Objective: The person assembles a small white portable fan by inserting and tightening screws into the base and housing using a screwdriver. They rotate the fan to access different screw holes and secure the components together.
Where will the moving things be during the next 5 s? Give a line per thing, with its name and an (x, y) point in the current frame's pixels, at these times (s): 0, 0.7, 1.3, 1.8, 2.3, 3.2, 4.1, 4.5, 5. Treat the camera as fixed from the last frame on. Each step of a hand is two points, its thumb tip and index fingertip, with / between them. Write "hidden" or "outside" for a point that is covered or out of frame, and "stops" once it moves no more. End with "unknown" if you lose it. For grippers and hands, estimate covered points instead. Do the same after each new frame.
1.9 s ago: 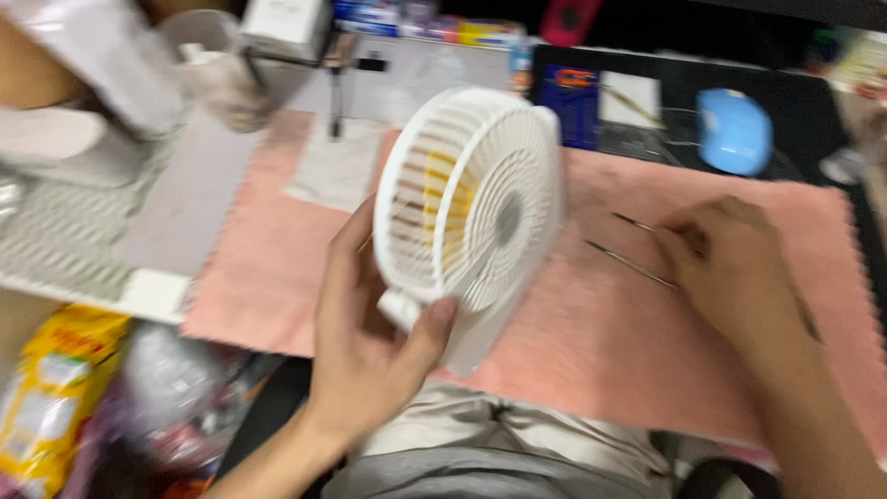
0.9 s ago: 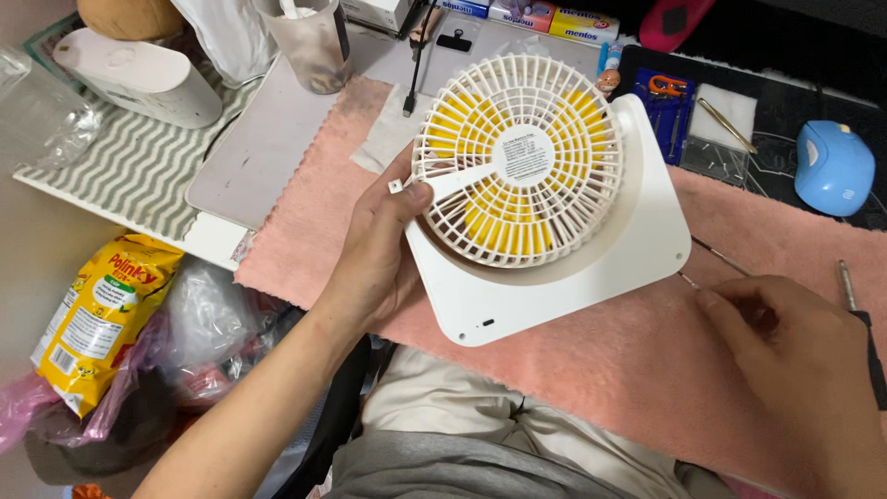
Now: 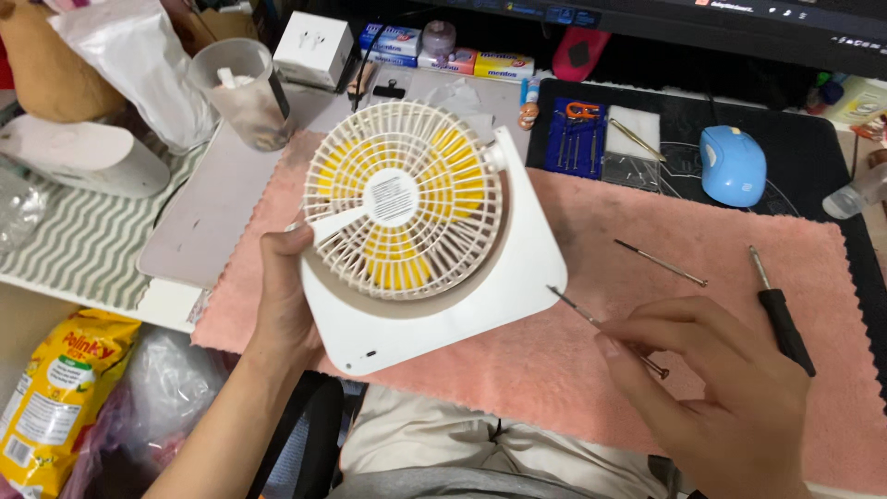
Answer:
white portable fan with yellow blades: (413, 229) (410, 233) (450, 267) (487, 276) (488, 287) (483, 291) (485, 259) (484, 252) (483, 289)
thin silver precision screwdriver: (607, 333) (625, 324) (718, 332) (845, 339) (826, 320) (874, 330) outside outside outside
left hand: (309, 233)/(352, 197) (303, 235)/(344, 201) (336, 282)/(365, 180) (387, 328)/(381, 212) (437, 382)/(426, 280) (436, 364)/(431, 288) (436, 290)/(430, 228) (437, 281)/(431, 223) (423, 364)/(423, 310)
right hand: (614, 329)/(614, 334) (631, 324)/(628, 328) (665, 328)/(656, 315) (673, 308)/(669, 312) (659, 324)/(661, 331) (682, 327)/(678, 327) (713, 278)/(712, 266) (689, 255)/(693, 252) (692, 304)/(692, 290)

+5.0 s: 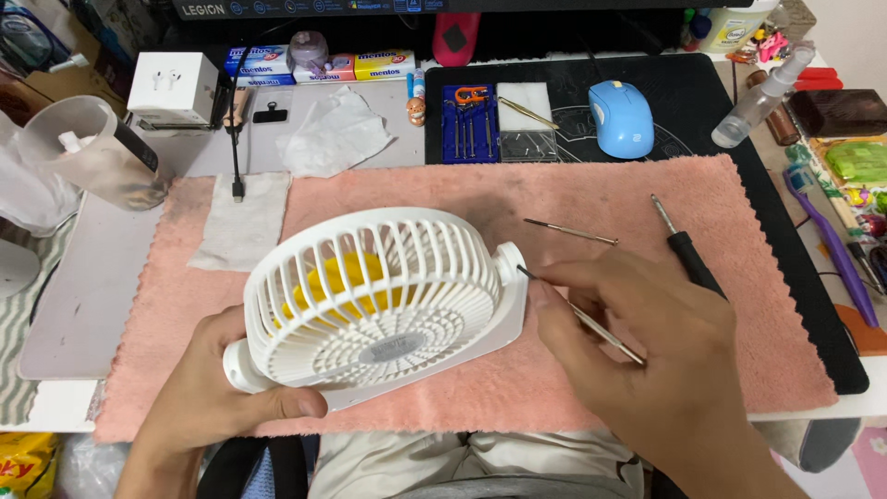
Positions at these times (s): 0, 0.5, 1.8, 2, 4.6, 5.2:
white portable fan with yellow blades: (378, 308) (378, 319) (388, 323) (398, 345) (440, 232) (439, 228)
thin silver precision screwdriver: (582, 315) (597, 327) (633, 331) (666, 344) hidden (576, 255)
left hand: (323, 407)/(318, 347) (325, 421)/(324, 355) (333, 425)/(329, 366) (334, 429)/(330, 367) (565, 314)/(404, 170) (566, 309)/(395, 170)
right hand: (552, 285)/(546, 272) (558, 310)/(543, 280) (585, 327)/(569, 296) (612, 341)/(588, 313) unknown

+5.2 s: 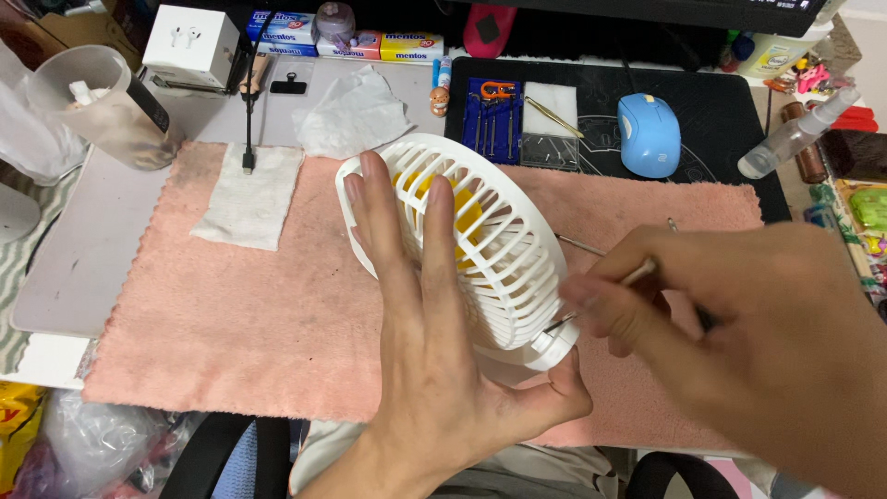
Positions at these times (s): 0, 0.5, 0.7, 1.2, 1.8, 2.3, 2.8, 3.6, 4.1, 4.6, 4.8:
thin silver precision screwdriver: (607, 292) (585, 282) (604, 282) (604, 282) (604, 282) (597, 287) (606, 282) (663, 323) (637, 319) (624, 312) (619, 304)
left hand: (588, 347)/(432, 186) (600, 349)/(437, 192) (587, 349)/(437, 191) (588, 339)/(444, 189) (606, 356)/(439, 191) (612, 363)/(437, 199) (594, 353)/(487, 248) (572, 343)/(549, 340) (579, 343)/(568, 323) (575, 345)/(569, 320) (574, 347)/(570, 327)
right hand: (582, 292)/(598, 335) (553, 283)/(602, 341) (579, 272)/(604, 329) (553, 326)/(582, 348) (575, 276)/(592, 327) (568, 276)/(605, 343) (586, 272)/(592, 319) (623, 305)/(636, 329) (619, 313)/(627, 316) (606, 310)/(616, 316) (588, 316)/(628, 344)

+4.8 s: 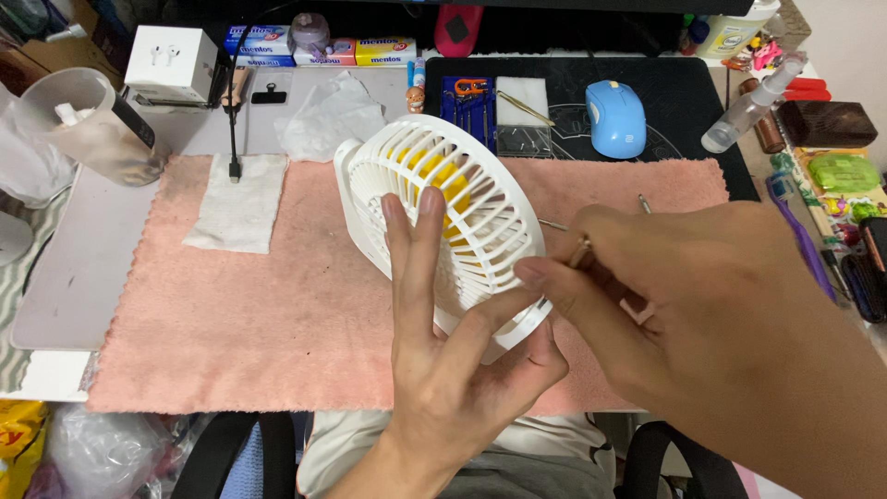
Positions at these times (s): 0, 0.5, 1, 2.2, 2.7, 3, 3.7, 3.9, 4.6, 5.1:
white portable fan with yellow blades: (446, 225) (460, 217) (463, 219) (459, 211) (448, 223) (456, 224) (459, 220) (461, 224) (460, 226) (434, 235)
thin silver precision screwdriver: (570, 263) (583, 262) (572, 253) hidden hidden (530, 279) (524, 290) (535, 291) (585, 299) (567, 376)
left hand: (538, 310)/(531, 291) (539, 312)/(503, 327) (542, 317)/(512, 327) (517, 320)/(484, 347) (527, 336)/(503, 306) (534, 332)/(503, 343) (513, 319)/(502, 319) (511, 329)/(497, 249) (530, 324)/(501, 329) (477, 304)/(459, 306)
right hand: (543, 277)/(581, 300) (563, 244)/(584, 304) (539, 240)/(574, 304) (524, 312)/(534, 347) (520, 340)/(516, 343) (512, 283)/(582, 333) (540, 360)/(516, 364) (499, 352)/(467, 311) (564, 281)/(578, 335) (554, 369)/(547, 367)

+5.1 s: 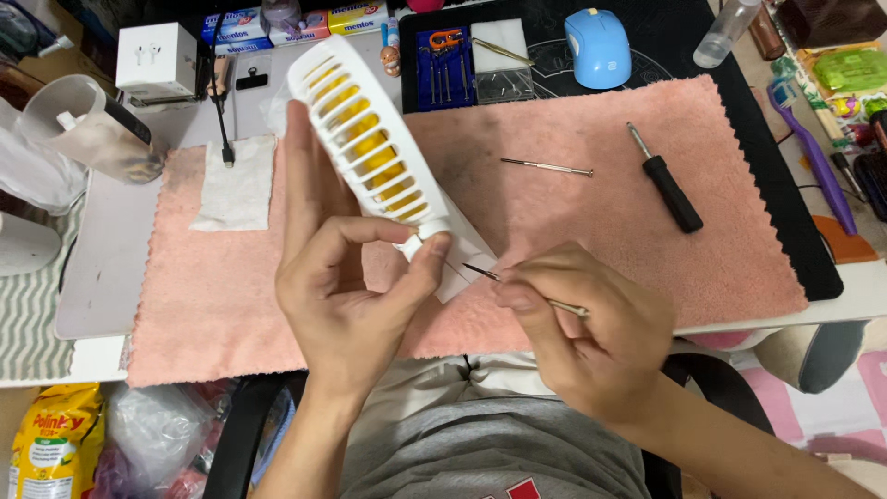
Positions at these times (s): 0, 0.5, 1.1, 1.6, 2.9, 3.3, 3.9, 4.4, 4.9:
white portable fan with yellow blades: (381, 169) (347, 157) (267, 124) (278, 114) (244, 121) (218, 151) (257, 103) (299, 58) (313, 92)
thin silver precision screwdriver: (527, 290) (485, 270) (242, 18) outside (256, 27) (350, 137) (300, 59) (366, 82) (530, 40)
left hand: (434, 232)/(416, 235) (394, 208)/(373, 218) (193, 49)/(214, 59) (175, 7)/(198, 23) (183, 62)/(170, 90) (190, 130)/(162, 145) (218, 64)/(193, 86) outside/(256, 22) (308, 36)/(270, 47)
right hand: (514, 284)/(507, 284) (473, 267)/(471, 267) (187, 20)/(267, 73) outside/(254, 14) (210, 16)/(265, 61) (335, 120)/(341, 144) (272, 60)/(327, 106) (305, 94)/(361, 139) outside/(525, 36)

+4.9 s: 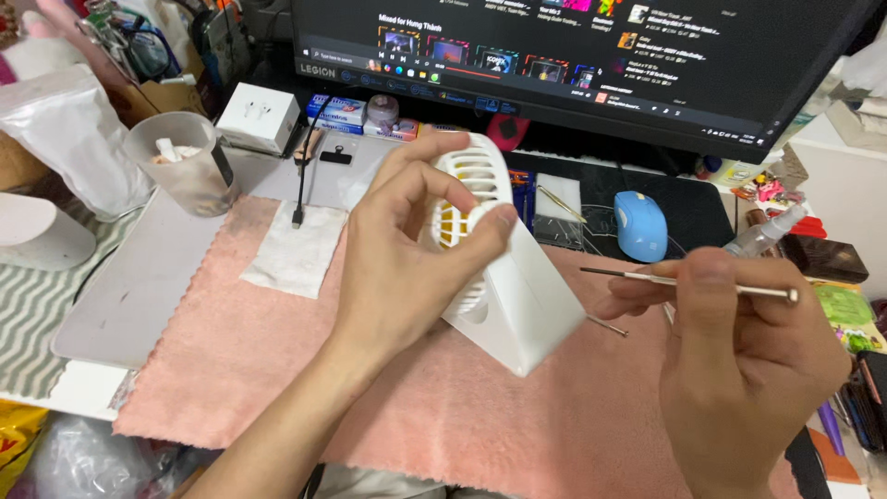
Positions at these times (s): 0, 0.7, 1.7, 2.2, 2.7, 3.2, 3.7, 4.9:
white portable fan with yellow blades: (492, 256) (495, 299) (512, 342) (515, 347) (503, 335) (524, 316) (448, 323) (441, 337)
thin silver precision screwdriver: (686, 283) (588, 400) outside outside (604, 474) (673, 327) (550, 498) (540, 484)
left hand: (503, 215)/(472, 216) (500, 382)/(492, 352) (488, 484)/(472, 475) outside/(472, 467) (355, 319)/(372, 283) (407, 361)/(428, 331) (467, 458)/(425, 447) (464, 489)/(436, 448)
right hand: (704, 251)/(677, 274) (543, 397)/(534, 342) (518, 489)/(513, 474) (520, 492)/(519, 471) (564, 450)/(574, 432) (644, 300)/(623, 268) (476, 471)/(492, 439) (473, 462)/(494, 448)

